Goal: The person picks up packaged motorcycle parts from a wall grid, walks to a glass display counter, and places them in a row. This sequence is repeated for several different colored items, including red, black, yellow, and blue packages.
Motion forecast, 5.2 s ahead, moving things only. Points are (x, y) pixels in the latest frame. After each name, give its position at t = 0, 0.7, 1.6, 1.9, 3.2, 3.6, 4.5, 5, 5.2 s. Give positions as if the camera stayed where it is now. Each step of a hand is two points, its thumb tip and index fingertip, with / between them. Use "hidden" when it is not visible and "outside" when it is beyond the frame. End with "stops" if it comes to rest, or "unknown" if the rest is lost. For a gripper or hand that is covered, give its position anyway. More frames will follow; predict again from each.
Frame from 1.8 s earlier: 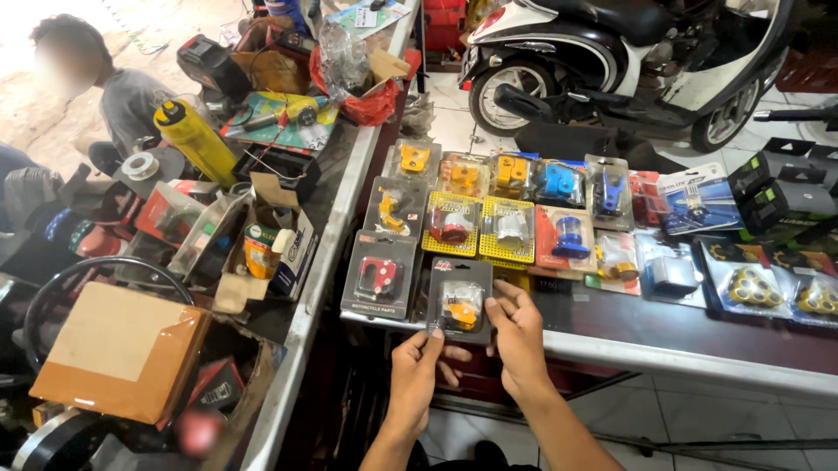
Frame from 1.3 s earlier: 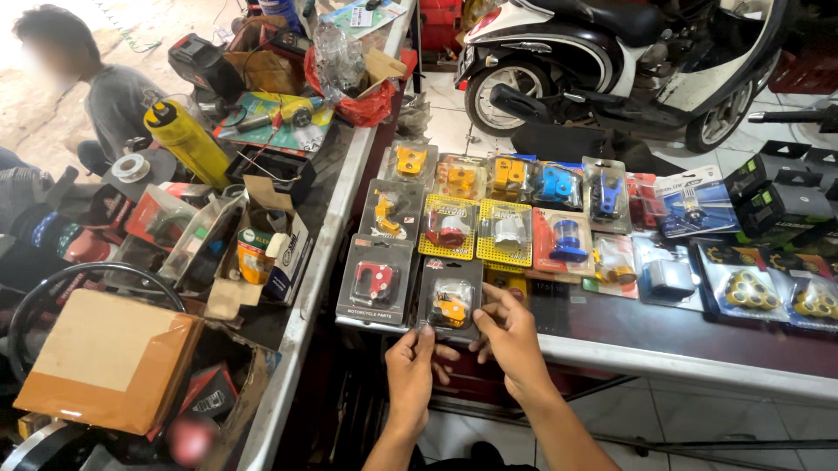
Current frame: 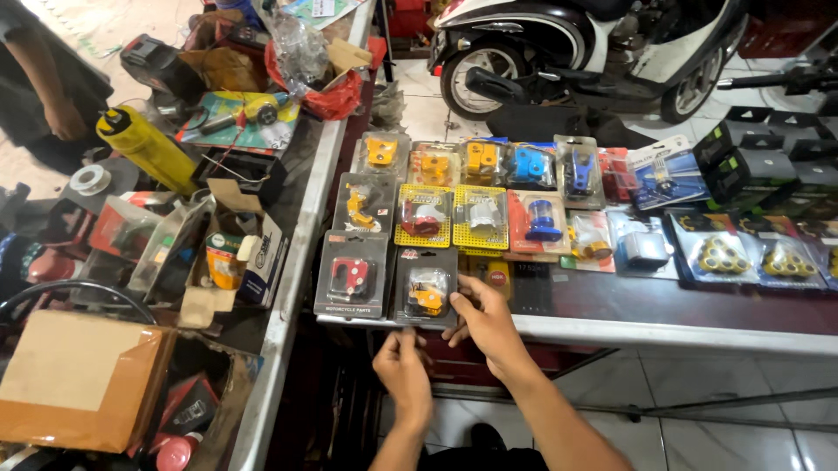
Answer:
left hand: (410, 328)/(424, 347) (536, 354)/(532, 356) outside outside outside outside outside outside outside
right hand: (453, 297)/(447, 280) (558, 353)/(558, 331) outside outside outside outside outside outside outside

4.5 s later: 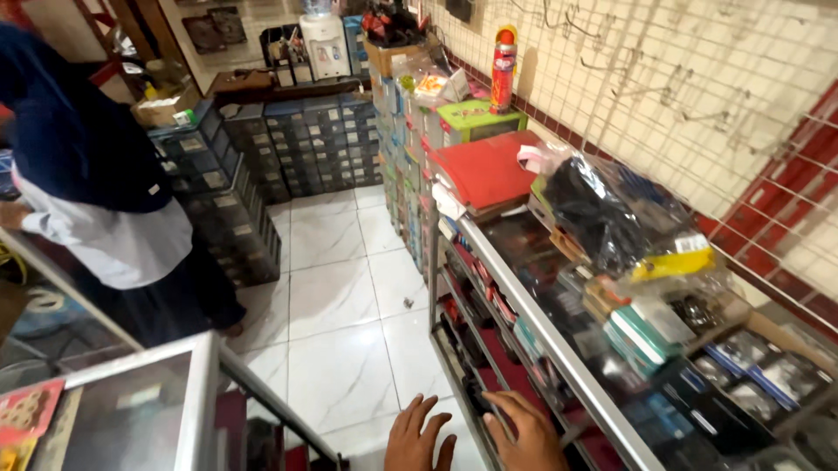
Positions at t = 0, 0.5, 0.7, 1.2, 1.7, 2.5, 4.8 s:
left hand: (449, 439)/(445, 420) (414, 375)/(412, 361) (417, 360)/(412, 348) (428, 277)/(429, 267) (455, 146)/(456, 130) (493, 47)/(497, 30) unknown
right hand: (489, 419)/(487, 392) (450, 362)/(449, 341) (449, 341)/(449, 322) (455, 252)/(457, 238) (469, 137)/(473, 123) (504, 43)/(511, 28) outside

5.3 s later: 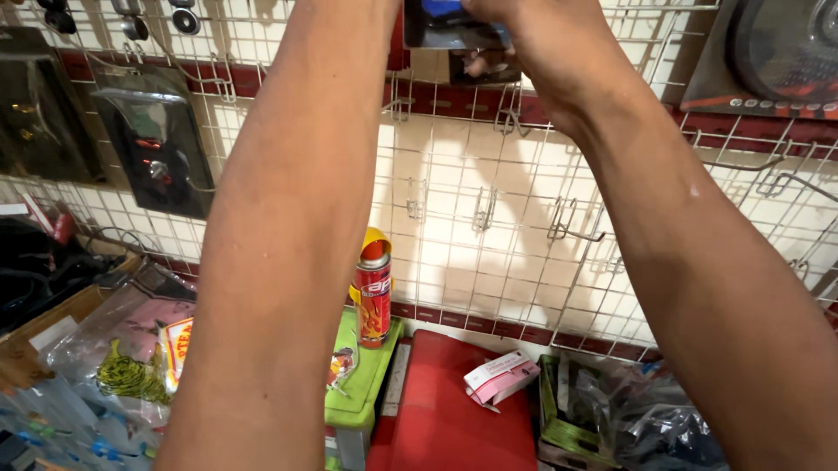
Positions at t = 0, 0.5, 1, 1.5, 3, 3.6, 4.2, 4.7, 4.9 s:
gray blister pack with blue part: (452, 10) (468, 47) (424, 260) (346, 439) hidden hidden hidden hidden hidden
right hand: outside (479, 63)/(493, 10) (438, 292)/(449, 233) (368, 459)/(385, 387) unknown

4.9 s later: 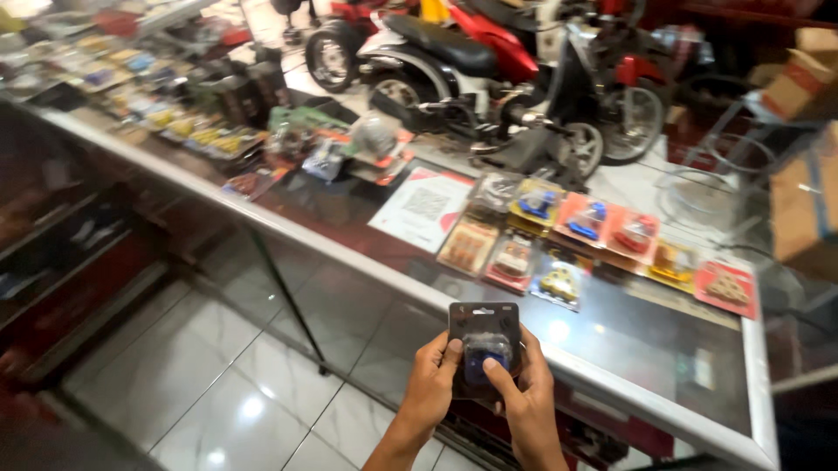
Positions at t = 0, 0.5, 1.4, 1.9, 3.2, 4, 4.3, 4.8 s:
gray blister pack with blue part: (484, 349) (386, 338) (208, 301) (140, 284) (60, 178) outside outside outside
left hand: (459, 339)/(480, 339) (361, 334)/(382, 323) (180, 305)/(210, 311) (116, 293)/(143, 299) (37, 185)/(59, 182) outside outside outside
right hand: (488, 363)/(506, 321) (388, 347)/(403, 302) (205, 306)/(222, 272) (137, 286)/(152, 255) (54, 177)/(69, 162) outside outside outside/(6, 87)

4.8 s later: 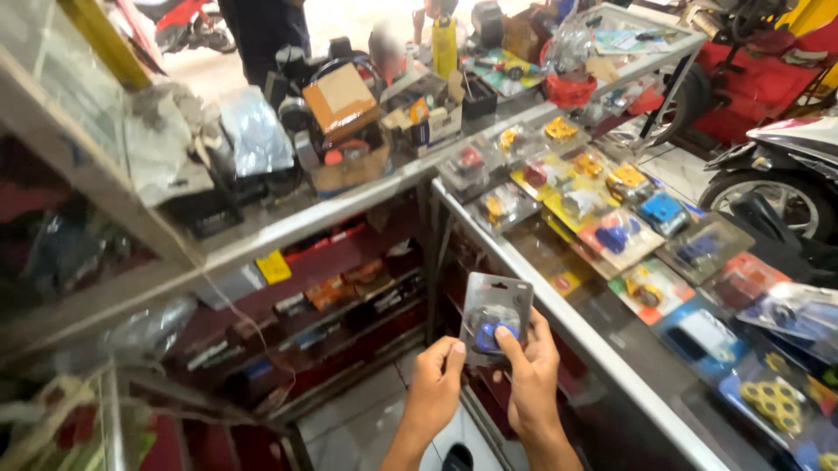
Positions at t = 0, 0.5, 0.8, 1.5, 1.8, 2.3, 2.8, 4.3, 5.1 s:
gray blister pack with blue part: (496, 321) (523, 248) (532, 239) (521, 233) (527, 216) (530, 212) (527, 211) (522, 208) (523, 197)
left hand: (461, 343)/(468, 359) (490, 276)/(493, 299) (499, 267)/(500, 287) (495, 257)/(490, 276) (491, 253)/(489, 271) (480, 236)/(483, 252) (479, 232)/(476, 251) (482, 233)/(469, 249) (497, 217)/(512, 197)
right hand: (501, 330)/(513, 304) (528, 266)/(560, 248) (523, 268)/(572, 239) (507, 260)/(541, 242) (510, 254)/(546, 237) (513, 249)/(552, 233) (513, 245)/(556, 231) (512, 243)/(555, 230) (513, 242)/(546, 207)

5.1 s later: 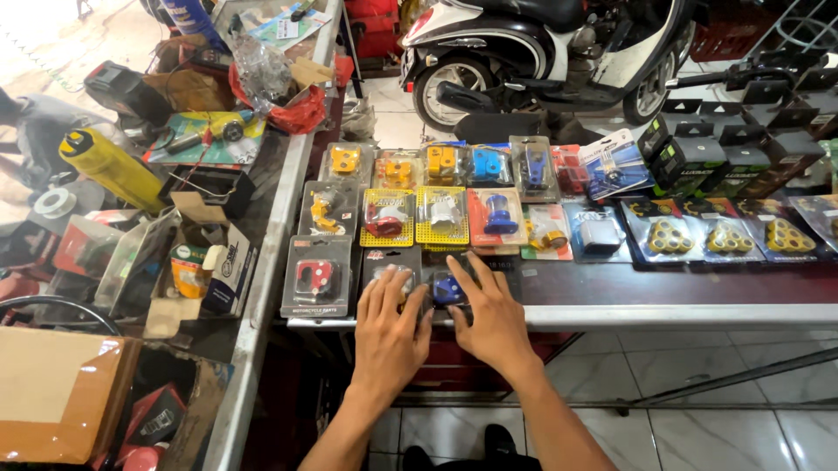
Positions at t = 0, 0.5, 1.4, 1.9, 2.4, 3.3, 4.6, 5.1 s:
left hand: (426, 314)/(423, 285) (425, 311)/(416, 284) (426, 310)/(417, 281) (396, 240)/(405, 211) (397, 239)/(402, 216) (444, 238)/(451, 220) (808, 380)/(834, 350) outside
right hand: (453, 313)/(450, 260) (455, 310)/(447, 267) (454, 310)/(452, 267) (455, 238)/(446, 207) (456, 236)/(442, 214) (509, 235)/(493, 207) outside outside

